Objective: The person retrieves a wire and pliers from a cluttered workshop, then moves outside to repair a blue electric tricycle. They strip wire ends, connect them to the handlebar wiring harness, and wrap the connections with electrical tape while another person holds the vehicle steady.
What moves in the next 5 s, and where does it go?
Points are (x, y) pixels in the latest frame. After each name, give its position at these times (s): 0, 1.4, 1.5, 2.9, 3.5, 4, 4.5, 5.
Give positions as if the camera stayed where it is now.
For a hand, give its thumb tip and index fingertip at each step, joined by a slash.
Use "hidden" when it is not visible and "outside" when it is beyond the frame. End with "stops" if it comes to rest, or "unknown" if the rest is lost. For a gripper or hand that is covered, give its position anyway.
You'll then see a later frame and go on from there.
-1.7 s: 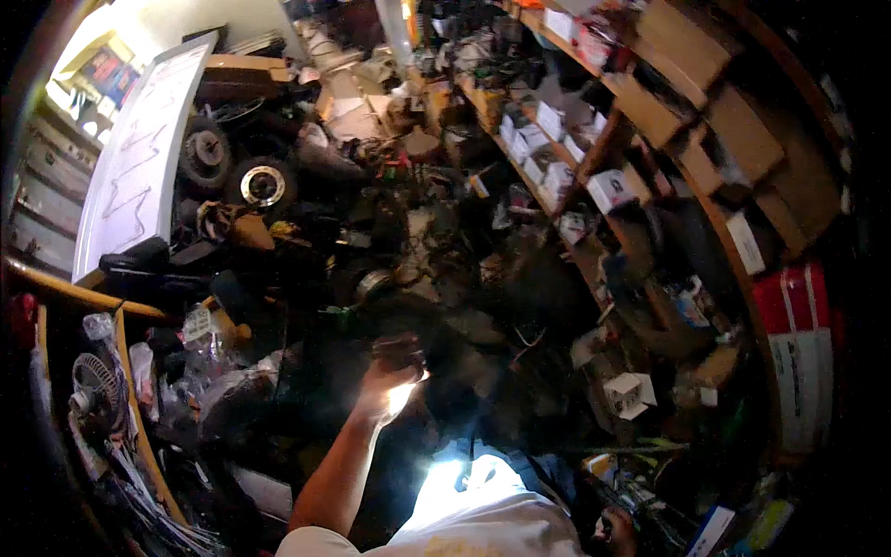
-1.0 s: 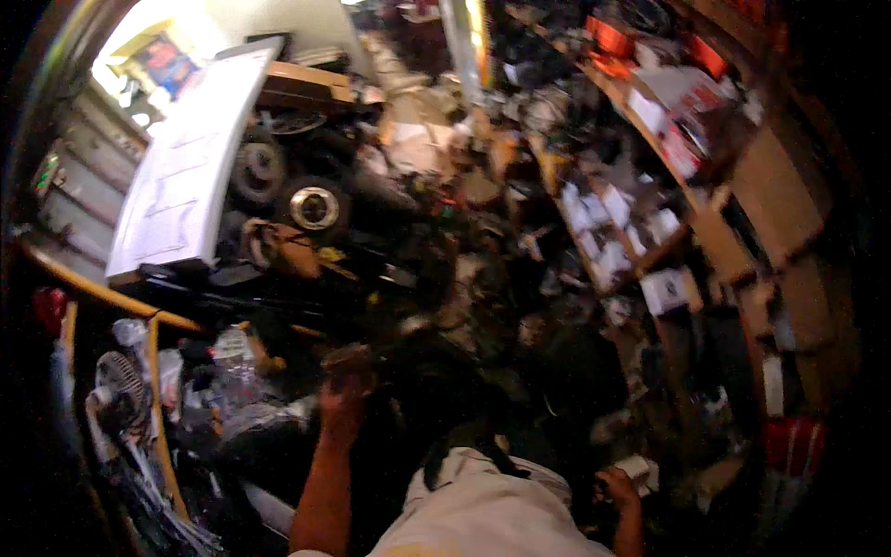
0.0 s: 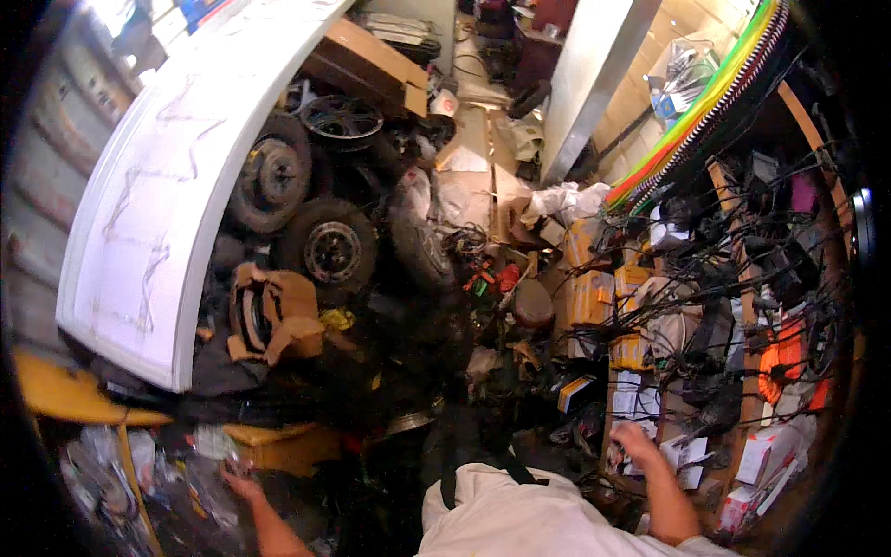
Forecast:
black key switch with red and green wires: (615, 453) (495, 44) (494, 43) outside outside outside stops
left hand: (243, 462)/(224, 455) (495, 41)/(491, 50) (495, 38)/(491, 47) outside outside outside outside outside
right hand: (613, 437)/(613, 445) (507, 38)/(503, 41) (507, 39)/(503, 43) outside outside outside stops

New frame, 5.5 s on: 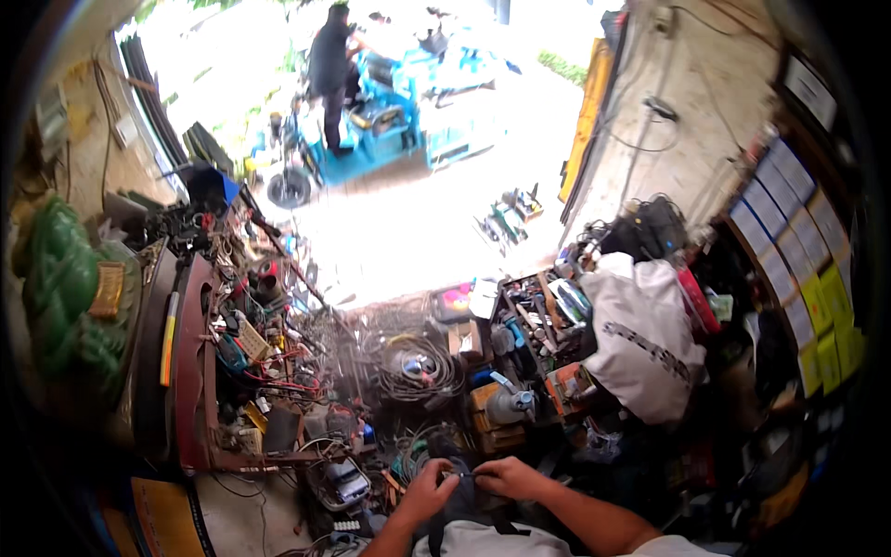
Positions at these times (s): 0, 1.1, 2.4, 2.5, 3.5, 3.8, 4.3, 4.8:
black key switch with red and green wires: (461, 475) (351, 225) (378, 160) (381, 159) (371, 223) (392, 232) (395, 207) (402, 189)
left hand: (456, 477)/(450, 466) (350, 224)/(354, 231) (383, 161)/(384, 162) (385, 162)/(386, 163) (372, 222)/(369, 225) (396, 235)/(395, 241) (395, 212)/(393, 214) (400, 189)/(401, 193)
right hand: (477, 483)/(475, 475) (348, 213)/(356, 219) (384, 156)/(385, 158) (386, 157)/(387, 159) (372, 231)/(373, 234) (360, 260)/(363, 265) (383, 222)/(387, 230) (400, 190)/(402, 195)

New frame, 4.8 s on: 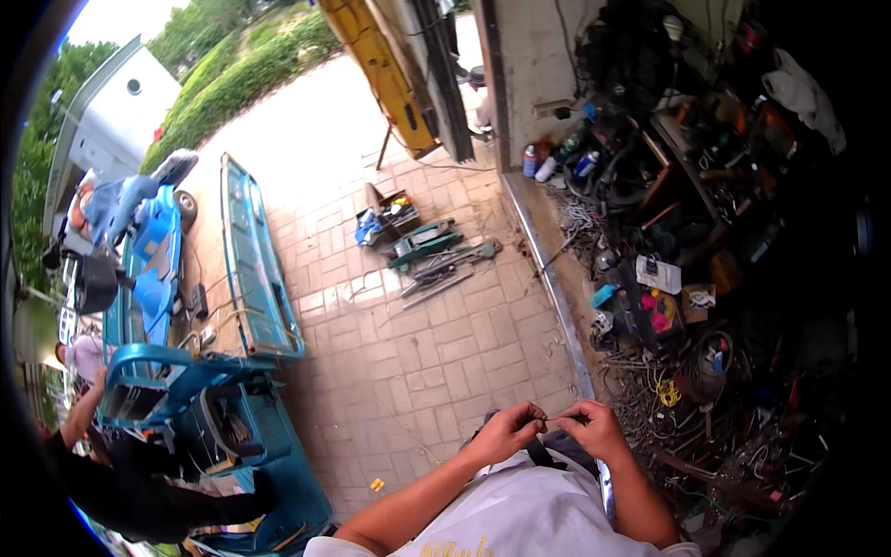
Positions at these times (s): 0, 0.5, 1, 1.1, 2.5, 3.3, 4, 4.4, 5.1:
black key switch with red and green wires: (540, 422) (456, 373) (367, 317) (349, 325) (200, 306) (229, 348) (225, 358) (211, 333) (192, 289)
left hand: (540, 428)/(543, 424) (454, 369)/(459, 372) (366, 315)/(369, 321) (345, 320)/(349, 328) (198, 300)/(203, 307) (221, 360)/(223, 358) (229, 359)/(232, 363) (213, 334)/(217, 338) (192, 284)/(195, 286)
right hand: (560, 425)/(567, 418) (462, 367)/(463, 365) (372, 309)/(379, 313) (351, 314)/(356, 316) (197, 293)/(199, 294) (184, 299)/(188, 296) (210, 346)/(216, 348) (203, 320)/(206, 324) (186, 268)/(188, 271)

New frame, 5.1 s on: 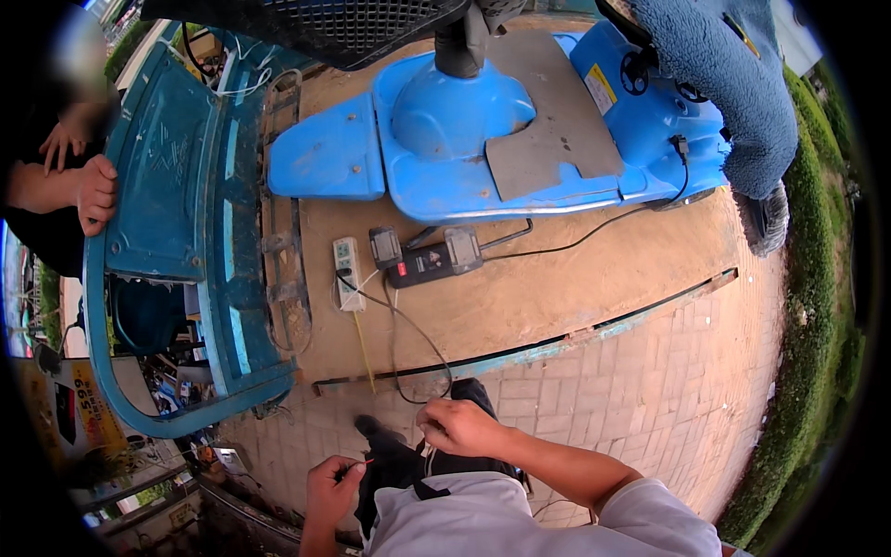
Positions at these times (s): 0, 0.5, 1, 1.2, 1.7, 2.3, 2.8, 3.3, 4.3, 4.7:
black key switch with red and green wires: (351, 471) (366, 483) (300, 531) (285, 542) (266, 552) hidden hidden hidden hidden (524, 410)
yellow and black cutting pliers: (745, 39) (745, 39) (745, 39) (745, 39) (745, 39) (745, 39) (745, 39) (745, 39) (730, 34) (753, 134)
left hand: (364, 471)/(361, 471) (365, 487)/(367, 482) (301, 533)/(305, 524) (287, 548)/(291, 539) (264, 556)/(266, 549) outside/(243, 554) (221, 527)/(223, 518) (287, 508)/(290, 505) (473, 365)/(462, 343) (510, 388)/(507, 375)
right hand: (422, 440)/(422, 429) (381, 477)/(380, 471) (300, 533)/(297, 529) (283, 539)/(287, 538) (262, 550)/(263, 547) outside/(242, 553) (243, 501)/(253, 495) (366, 472)/(377, 462) (729, 36)/(741, 44) (721, 20)/(719, 36)

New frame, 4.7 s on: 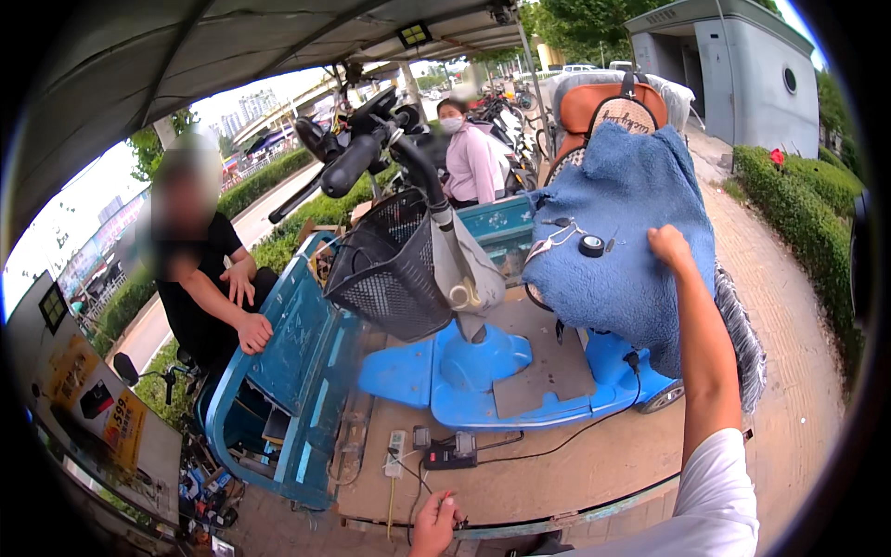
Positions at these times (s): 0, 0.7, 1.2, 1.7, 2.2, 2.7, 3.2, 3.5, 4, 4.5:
black key switch with red and green wires: (457, 519) outside outside (613, 556) outside outside outside (581, 554) (575, 549) (584, 543)
yellow and black cutting pliers: (625, 337) outside outside (657, 544) outside outside outside (666, 546) (640, 537) (636, 544)
left hand: (447, 499)/(452, 498) outside/(466, 550) outside (620, 552)/(614, 545) outside (542, 552)/outside (590, 553)/outside (583, 535)/(593, 522) (576, 538)/(594, 517) (588, 533)/(591, 525)
right hand: (647, 238)/(654, 250) outside/(517, 548) outside/(578, 549) (647, 541)/(641, 527) outside outside outside (644, 553)/(635, 544) (640, 534)/(638, 520) outside/(616, 543)

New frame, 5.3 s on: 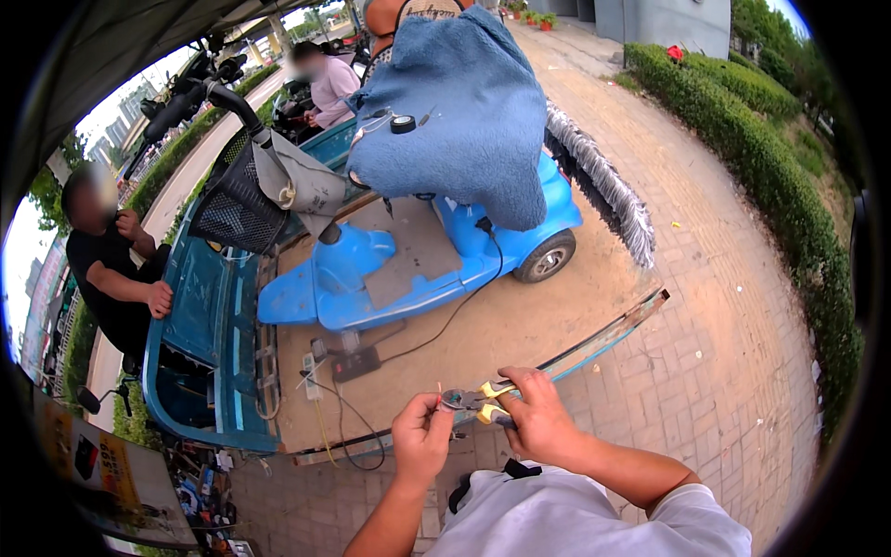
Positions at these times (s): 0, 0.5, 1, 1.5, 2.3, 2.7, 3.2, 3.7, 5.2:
black key switch with red and green wires: (448, 421) (451, 435) (468, 459) (476, 462) (450, 425) (433, 416) (452, 431) (448, 437) (464, 439)
yellow and black cutting pliers: (487, 402) (491, 420) (484, 424) (531, 400) (492, 400) (483, 413) (484, 403) (484, 419) (476, 86)
left hand: (447, 402)/(448, 408) (449, 418)/(456, 427) (441, 419)/(453, 433) (424, 427)/(441, 436) (446, 403)/(447, 390) (437, 400)/(436, 400) (440, 405)/(441, 408) (435, 417)/(447, 429) (442, 434)/(446, 422)
right hand: (514, 420)/(500, 396) (517, 440)/(496, 424) (514, 462)/(492, 467) (543, 447)/(529, 451) (519, 417)/(508, 396) (499, 444)/(483, 428) (509, 424)/(494, 399) (511, 438)/(487, 426) (471, 425)/(457, 416)

